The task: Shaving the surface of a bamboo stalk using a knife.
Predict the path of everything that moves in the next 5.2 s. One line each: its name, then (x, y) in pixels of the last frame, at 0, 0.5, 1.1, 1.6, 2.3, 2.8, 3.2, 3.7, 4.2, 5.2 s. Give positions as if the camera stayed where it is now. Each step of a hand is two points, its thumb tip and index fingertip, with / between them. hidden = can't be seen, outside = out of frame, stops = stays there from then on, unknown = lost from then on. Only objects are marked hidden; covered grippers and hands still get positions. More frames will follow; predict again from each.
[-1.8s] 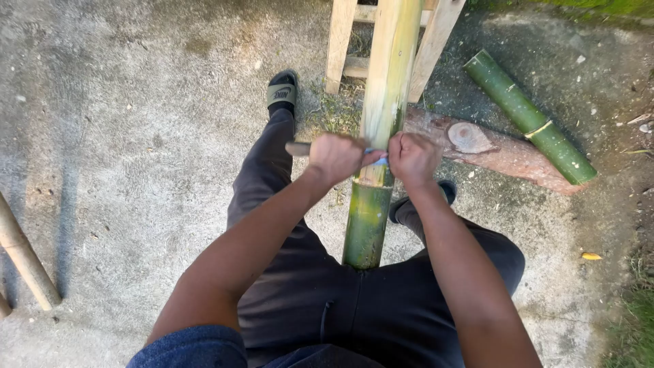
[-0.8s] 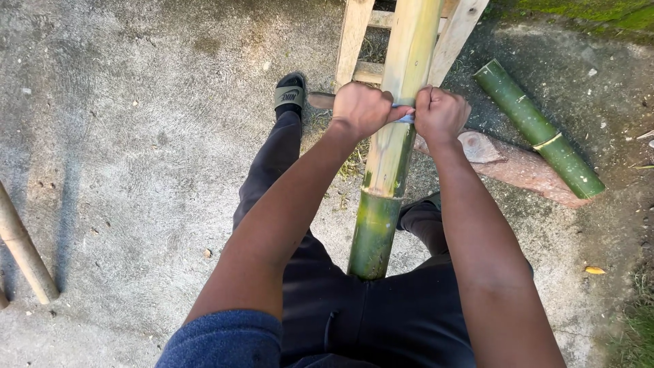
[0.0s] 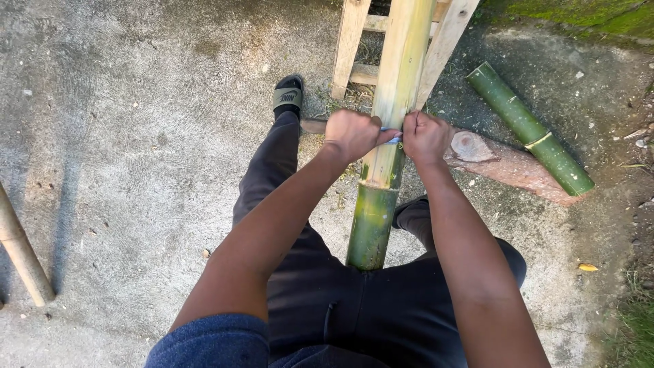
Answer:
knife with dark wooden handle: (372, 134) (365, 168) (365, 170) (362, 170) (372, 132) (381, 81) (376, 98) (369, 139) (367, 180) (379, 107)
left hand: (398, 138)/(367, 138) (391, 170)/(359, 168) (389, 174)/(359, 173) (387, 177)/(353, 174) (396, 138)/(359, 139) (407, 84)/(370, 91) (403, 99)/(368, 104) (397, 142)/(365, 140) (394, 186)/(360, 182) (409, 111)/(371, 109)
right hand: (412, 113)/(410, 121) (406, 149)/(406, 162) (406, 149)/(405, 166) (406, 151)/(402, 171) (417, 114)/(410, 138) (426, 58)/(417, 83) (418, 75)/(413, 98) (412, 116)/(408, 140) (410, 163)/(405, 177) (423, 86)/(414, 111)

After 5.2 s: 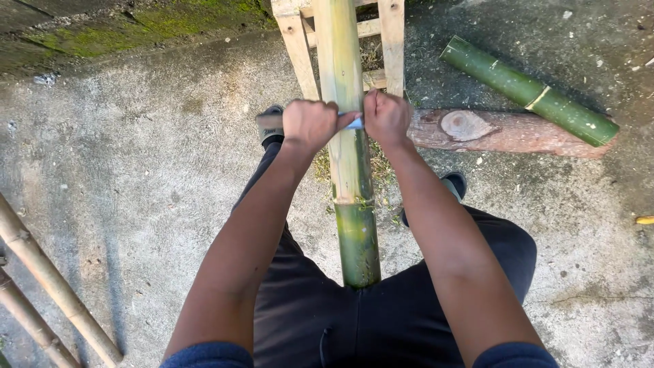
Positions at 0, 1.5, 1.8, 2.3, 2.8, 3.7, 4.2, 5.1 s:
knife with dark wooden handle: (333, 122) (331, 162) (335, 186) (334, 208) (336, 193) (327, 127) (329, 119) (331, 125)
left hand: (357, 118)/(324, 126) (356, 157)/(326, 162) (356, 183)/(325, 190) (355, 206)/(326, 209) (358, 191)/(328, 194) (346, 120)/(318, 128) (348, 111)/(320, 121) (355, 120)/(323, 129)
right hand: (372, 88)/(373, 114) (364, 128)/(369, 148) (365, 155)/(370, 170) (364, 177)/(369, 194) (369, 163)/(371, 181) (356, 90)/(360, 108) (358, 82)/(362, 99) (363, 94)/(364, 109)

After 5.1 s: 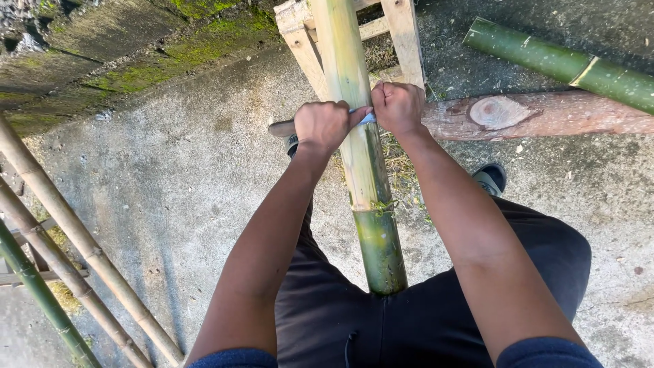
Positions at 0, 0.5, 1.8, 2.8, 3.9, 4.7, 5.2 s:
knife with dark wooden handle: (345, 119) (345, 127) (346, 135) (357, 197) (349, 114) (352, 137) (357, 193)
left hand: (368, 111)/(338, 124) (367, 121)/(337, 131) (367, 124)/(338, 135) (375, 188)/(348, 197) (371, 104)/(344, 115) (373, 128)/(346, 138) (377, 182)/(350, 193)
right hand: (376, 83)/(380, 98) (375, 94)/(379, 109) (374, 98)/(381, 116) (385, 165)/(392, 181) (376, 82)/(380, 97) (377, 108)/(382, 123) (382, 166)/(389, 175)

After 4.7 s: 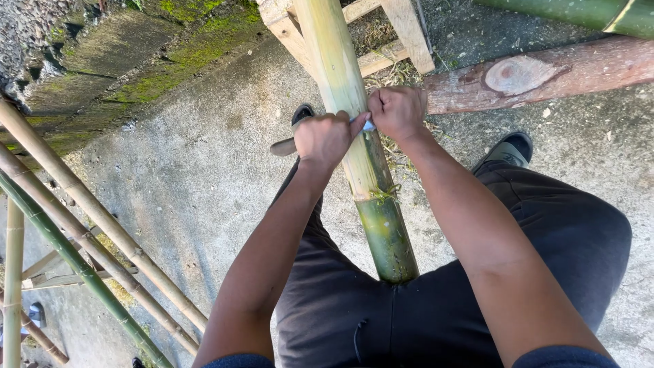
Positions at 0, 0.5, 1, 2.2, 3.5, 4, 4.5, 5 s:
knife with dark wooden handle: (347, 129) (358, 188) (358, 192) (352, 148) (357, 139) (361, 148) (362, 149) (367, 161)
left hand: (368, 118)/(340, 131) (376, 175)/(350, 188) (377, 184)/(350, 194) (358, 132)/(340, 148) (365, 123)/(349, 147) (371, 129)/(352, 154) (372, 131)/(350, 155) (377, 148)/(356, 170)
right hand: (372, 94)/(378, 110) (382, 157)/(390, 166) (381, 172)/(391, 174) (373, 113)/(382, 127) (386, 100)/(396, 115) (392, 106)/(400, 124) (396, 103)/(402, 123) (399, 122)/(403, 139)

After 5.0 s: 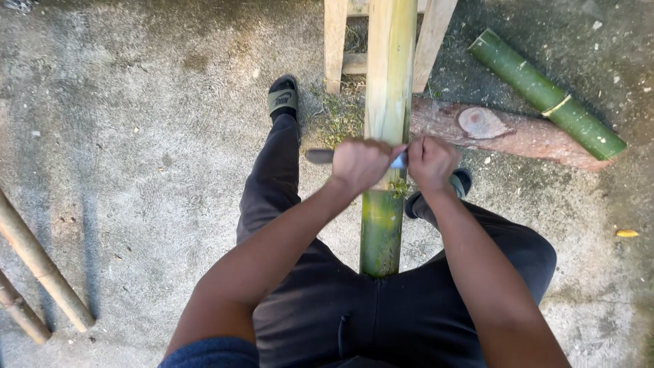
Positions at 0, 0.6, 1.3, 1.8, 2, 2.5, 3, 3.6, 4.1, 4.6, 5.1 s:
knife with dark wooden handle: (380, 159) (378, 143) (371, 180) (373, 175) (372, 190) (368, 212) (482, 158) (462, 154) (461, 149) (456, 151) (455, 148)
long partly shaved bamboo stalk: (388, 104) (388, 104) (388, 104) (388, 104) (388, 104) (388, 104) (388, 104) (388, 104) (388, 104) (388, 104) (380, 124)
left hand: (400, 150)/(370, 164) (398, 129)/(373, 144) (386, 172)/(360, 185) (388, 159)/(365, 172) (385, 183)/(363, 191) (384, 203)/(359, 214) (417, 210)/(402, 164) (391, 218)/(397, 208) (368, 211)/(375, 206) (409, 189)/(364, 139) (361, 153)/(354, 159)
right hand: (421, 133)/(416, 150) (417, 114)/(416, 135) (408, 154)/(410, 172) (408, 143)/(412, 163) (407, 163)/(414, 183) (405, 186)/(405, 206) (475, 175)/(466, 197) (466, 169)/(449, 192) (464, 162)/(449, 187) stops

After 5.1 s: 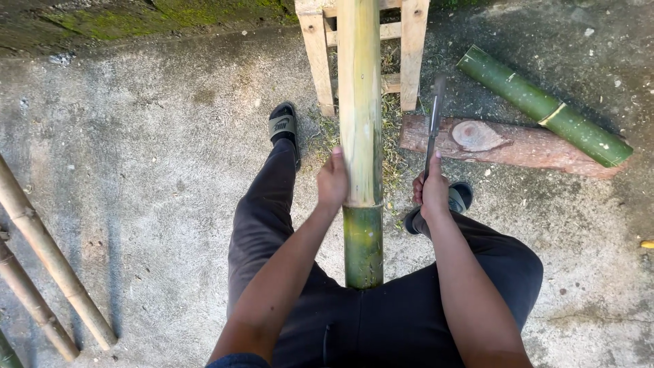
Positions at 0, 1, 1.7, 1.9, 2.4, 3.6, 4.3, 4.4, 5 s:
knife with dark wooden handle: (431, 141) (433, 131) (397, 126) (401, 130) (404, 123) (405, 123) (413, 121) (412, 123) (410, 131)
long partly shaved bamboo stalk: (361, 123) (362, 135) (359, 105) (360, 114) (359, 113) (351, 104) (359, 112) (359, 113) (358, 125)
wooden sawhorse: (363, 36) (363, 36) (363, 36) (363, 36) (356, 58) (318, 89) (345, 109) (344, 109) (354, 115)
left hand: (342, 149)/(340, 158) (379, 180)/(347, 160) (335, 77)/(349, 79) (332, 52)/(342, 35) (343, 62)/(352, 63) (295, 102)/(307, 99) (325, 119)/(336, 120) (324, 121)/(333, 122) (328, 131)/(353, 141)
right hand: (439, 153)/(425, 181) (398, 164)/(403, 176) (363, 166)/(372, 173) (365, 169)/(378, 177) (364, 166)/(381, 174) (357, 163)/(376, 169) (366, 162)/(384, 171) (366, 164)/(385, 174) (364, 173)/(382, 180)

